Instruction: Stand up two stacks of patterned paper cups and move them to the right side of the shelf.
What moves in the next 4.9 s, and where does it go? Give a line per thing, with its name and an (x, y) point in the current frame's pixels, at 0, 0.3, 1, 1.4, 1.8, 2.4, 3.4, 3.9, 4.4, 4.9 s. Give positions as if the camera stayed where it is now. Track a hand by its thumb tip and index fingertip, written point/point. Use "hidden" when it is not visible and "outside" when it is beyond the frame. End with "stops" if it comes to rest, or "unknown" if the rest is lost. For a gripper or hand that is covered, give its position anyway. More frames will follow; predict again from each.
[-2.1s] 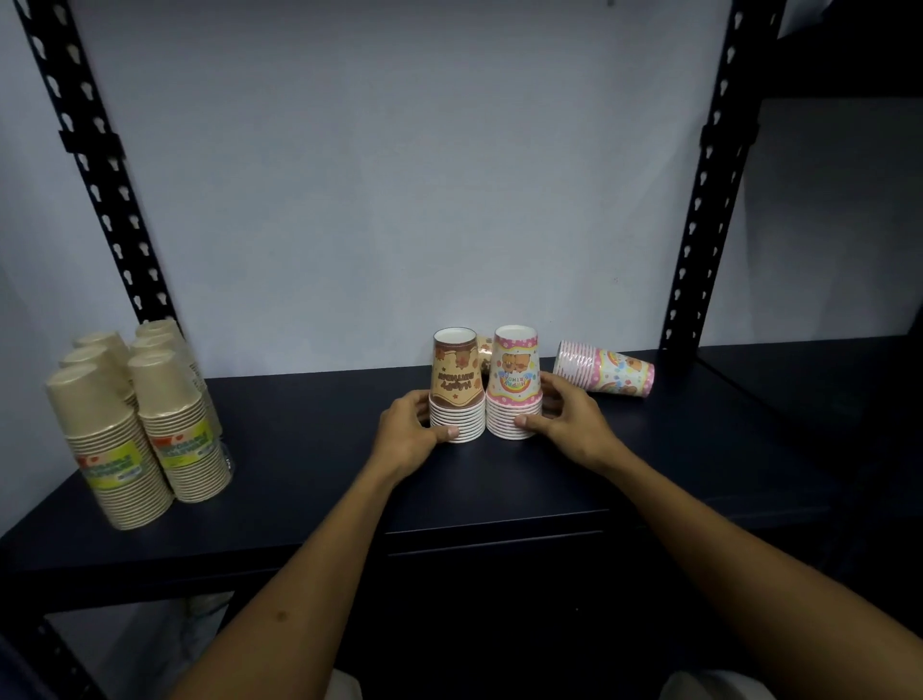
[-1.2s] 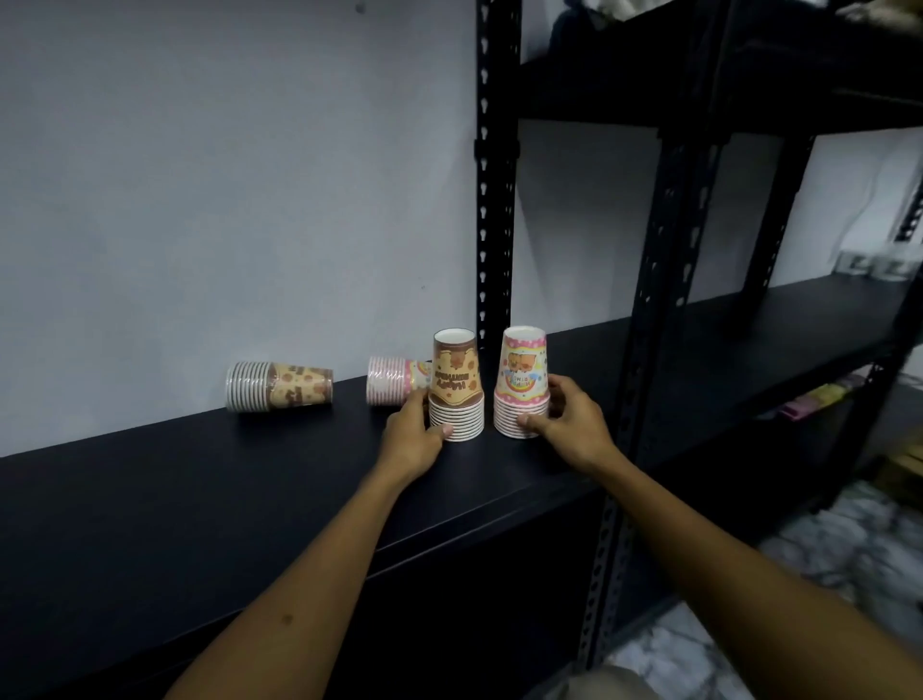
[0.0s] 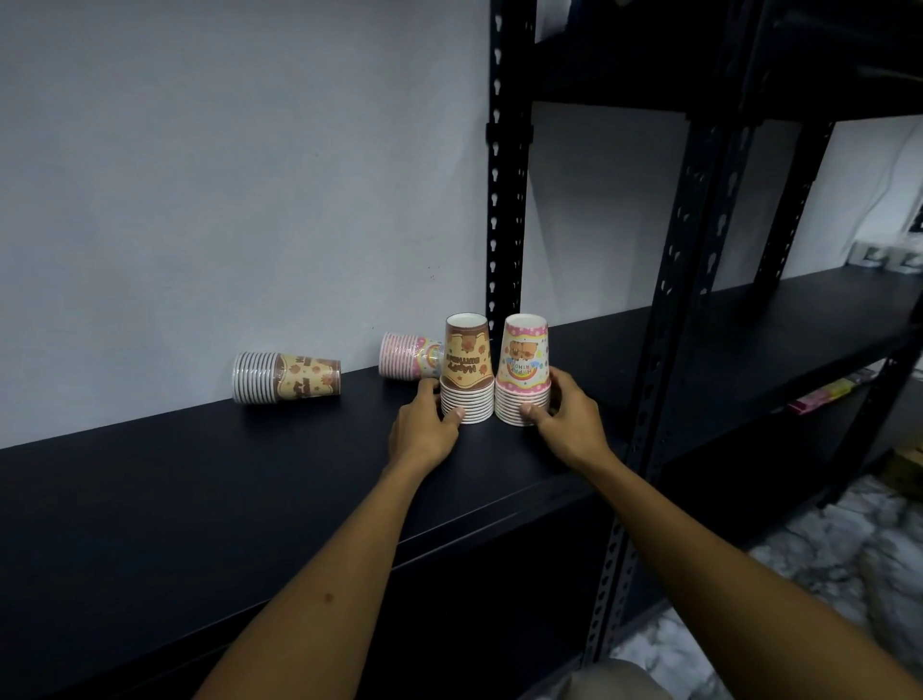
brown patterned paper cup stack: (467, 369) (467, 369) (452, 357) stops
brown patterned paper cup stack: (287, 378) (287, 378) (287, 378) (287, 378) (284, 377) (219, 403) (181, 412) (201, 415) stops
pink patterned paper cup stack: (414, 358) (414, 358) (414, 358) (414, 358) (437, 354) (329, 399) (280, 398) (272, 401) stops
left hand: (461, 409)/(444, 384) (461, 407)/(443, 385) (430, 410)/(414, 378) (308, 394)/(314, 367) (262, 405)/(264, 341) (213, 434)/(192, 374) (233, 458)/(158, 422) (223, 464)/(174, 420) (217, 455)/(183, 426) (209, 456)/(184, 425)
right hand: (521, 408)/(539, 366) (524, 409)/(542, 367) (523, 406)/(553, 367) (412, 408)/(413, 388) (398, 366)/(389, 326) (345, 383)/(362, 350) (276, 438)/(305, 368) (274, 453)/(302, 369) (274, 441)/(301, 369) (277, 440)/(301, 373)

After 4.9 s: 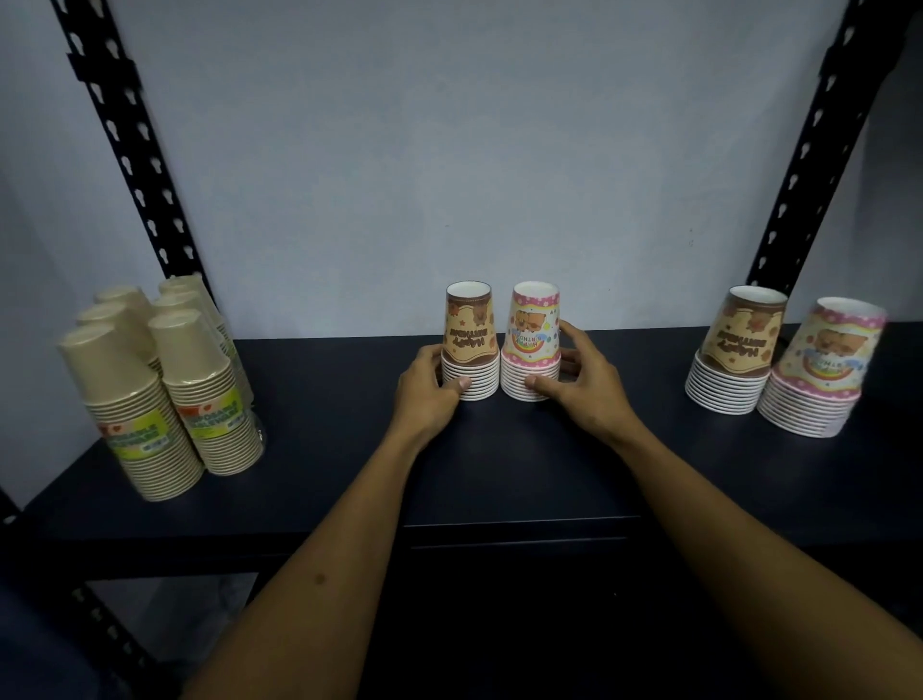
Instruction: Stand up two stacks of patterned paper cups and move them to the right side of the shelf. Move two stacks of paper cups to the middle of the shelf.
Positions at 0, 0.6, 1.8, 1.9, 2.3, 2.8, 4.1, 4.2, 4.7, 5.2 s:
brown patterned paper cup stack: (470, 341) (472, 342) (745, 388) (750, 388) (749, 384) (750, 383) (738, 381) stops
pink patterned paper cup stack: (531, 341) (535, 343) (863, 417) (868, 417) (865, 412) (858, 410) (799, 423) stops
left hand: (467, 379)/(449, 347) (468, 380)/(453, 345) (716, 435)/(706, 386) (722, 433)/(708, 384) (719, 427)/(706, 380) (725, 427)/(705, 378) (330, 476)/(337, 467) (264, 485)/(275, 477) (159, 462)/(101, 433) (175, 467)/(131, 430)
right hand: (528, 380)/(554, 321) (532, 384)/(558, 324) (842, 469)/(877, 409) (847, 468)/(882, 410) (840, 460)/(874, 407) (833, 458)/(869, 408) (393, 471)/(398, 445) (339, 475)/(346, 447) (215, 449)/(261, 380) (209, 451)/(227, 402)

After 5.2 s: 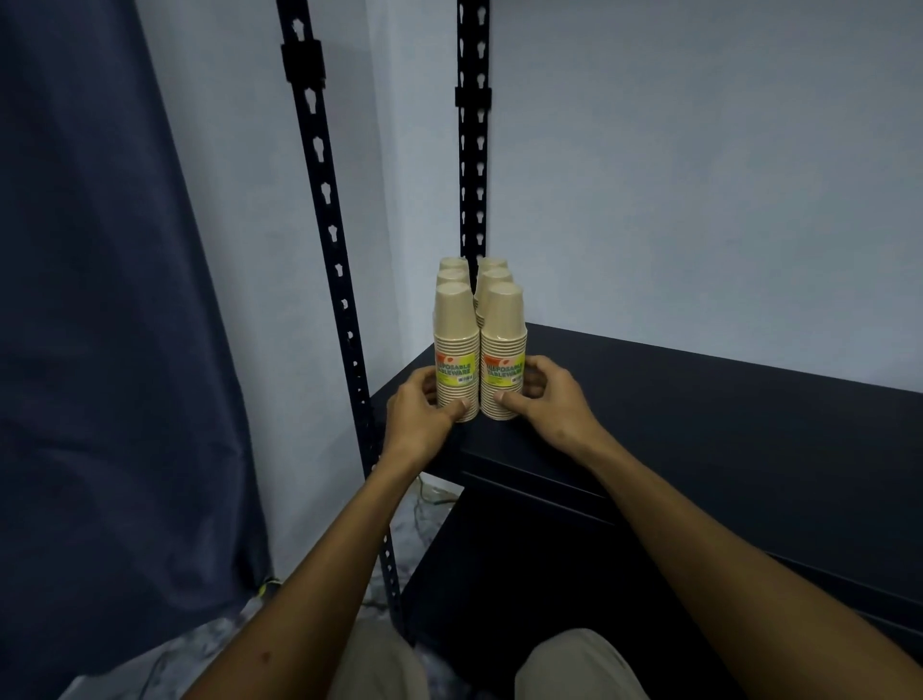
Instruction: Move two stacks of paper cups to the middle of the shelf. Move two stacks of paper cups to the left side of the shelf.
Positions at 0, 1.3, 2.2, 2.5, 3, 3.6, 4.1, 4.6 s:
beige paper cup stack with label: (457, 352) (725, 351) (670, 329) stops
beige paper cup stack with label: (503, 351) (789, 363) (720, 336) stops
beige paper cup stack with label: (453, 276) (453, 276) (453, 276) (453, 276) (453, 276) (453, 276) (454, 331) (530, 342)
beige paper cup stack with label: (496, 274) (496, 274) (496, 274) (496, 274) (496, 274) (496, 274) (494, 329) (577, 340)
left hand: (470, 400)/(443, 365) (719, 404)/(697, 364) (668, 377)/(649, 344) (667, 376)/(650, 345) (643, 379)/(614, 346) (449, 365)/(446, 357) (464, 376)/(446, 350) (533, 386)/(517, 359)
right hand: (495, 396)/(508, 362) (761, 405)/(782, 377) (702, 375)/(724, 346) (703, 374)/(725, 345) (736, 367)/(769, 346) (515, 371)/(533, 344) (486, 371)/(503, 341) (561, 385)/(578, 354)

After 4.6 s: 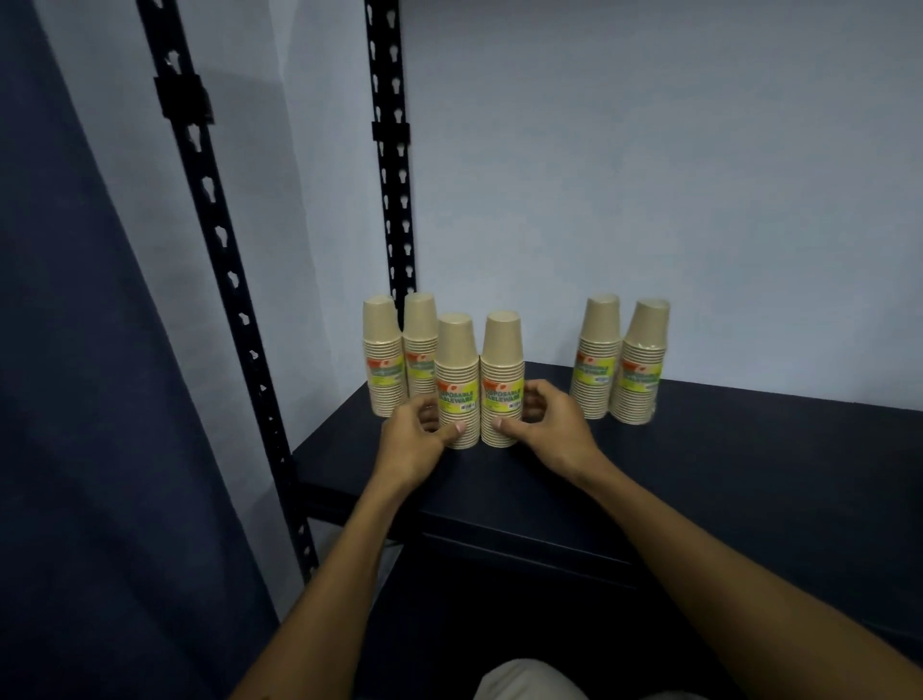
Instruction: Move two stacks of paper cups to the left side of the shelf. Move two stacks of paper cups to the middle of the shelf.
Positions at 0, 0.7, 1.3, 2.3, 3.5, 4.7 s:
beige paper cup stack with label: (457, 381) (595, 384) (602, 381) (599, 377) (598, 376) (606, 315)
beige paper cup stack with label: (502, 378) (645, 388) (649, 385) (647, 382) (648, 381) (658, 320)
left hand: (465, 425)/(448, 397) (600, 430)/(575, 399) (607, 427)/(578, 394) (593, 428)/(570, 415) (583, 425)/(567, 407) (388, 399)/(343, 376)
right hand: (493, 422)/(508, 388) (629, 432)/(649, 397) (633, 428)/(655, 392) (635, 434)/(653, 406) (637, 435)/(647, 413) (420, 404)/(449, 363)

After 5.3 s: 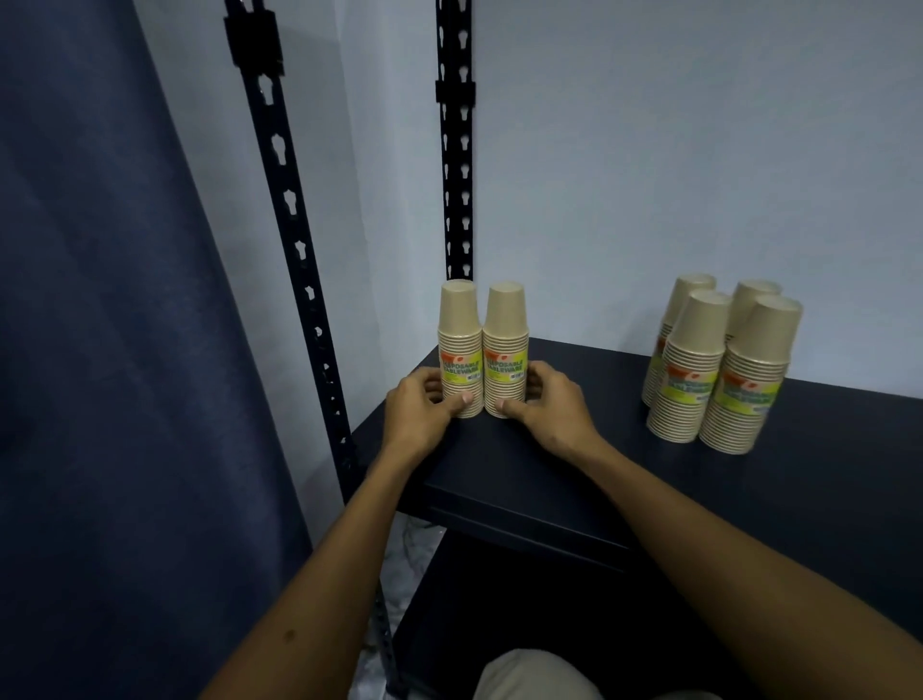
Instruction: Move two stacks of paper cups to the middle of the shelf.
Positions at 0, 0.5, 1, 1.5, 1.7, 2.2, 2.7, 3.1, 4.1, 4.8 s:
beige paper cup stack with label: (460, 349) (569, 391) (680, 397) (685, 391) (690, 391) (690, 391) (692, 393) (693, 392) (687, 392) (679, 398)
beige paper cup stack with label: (505, 349) (625, 398) (748, 414) (749, 404) (753, 404) (753, 402) (754, 403) (751, 402) (743, 402) (735, 409)
left hand: (470, 393)/(449, 373) (575, 448)/(554, 415) (682, 458)/(665, 422) (687, 448)/(660, 414) (699, 450)/(661, 419) (702, 450)/(664, 417) (700, 450)/(669, 416) (704, 452)/(670, 413) (670, 346)/(714, 376) (660, 348)/(716, 376)
right hand: (496, 403)/(511, 364) (610, 468)/(624, 418) (733, 492)/(751, 437) (741, 478)/(755, 428) (745, 472)/(759, 426) (747, 467)/(760, 424) (746, 467)/(758, 426) (748, 470)/(757, 435) (797, 351)/(723, 365) (780, 357)/(715, 373)

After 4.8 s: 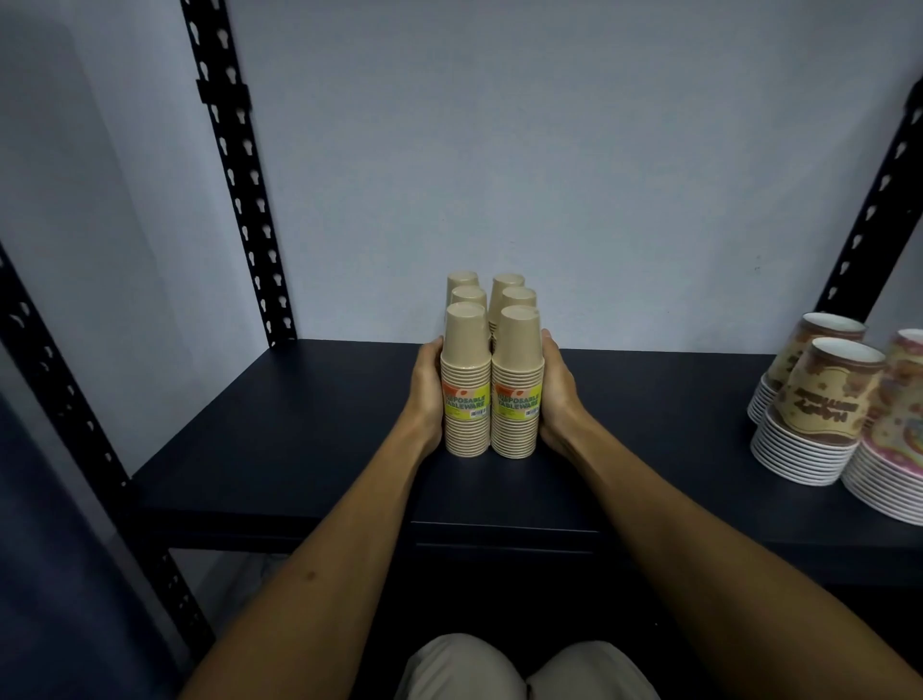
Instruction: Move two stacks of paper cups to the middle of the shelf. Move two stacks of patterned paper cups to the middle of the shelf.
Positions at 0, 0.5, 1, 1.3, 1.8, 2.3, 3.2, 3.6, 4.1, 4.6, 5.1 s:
beige paper cup stack with label: (466, 380) (446, 392) (432, 396) stops
beige paper cup stack with label: (516, 381) (501, 394) (487, 398) stops
left hand: (444, 338)/(488, 356) (427, 348)/(469, 370) (414, 353)/(453, 380) (388, 355)/(415, 362) (401, 362)/(452, 377) (399, 365)/(451, 380) (428, 460)/(415, 426) (430, 460)/(411, 431) (430, 461)/(411, 430) (413, 457)/(398, 442) (702, 480)/(694, 472)
right hand: (539, 333)/(498, 353) (522, 343)/(480, 363) (511, 345)/(467, 367) (531, 347)/(503, 356) (517, 357)/(468, 375) (511, 355)/(463, 375) (489, 455)/(498, 422) (481, 452)/(498, 421) (484, 450)/(496, 417) (528, 462)/(542, 426) (800, 491)/(801, 475)

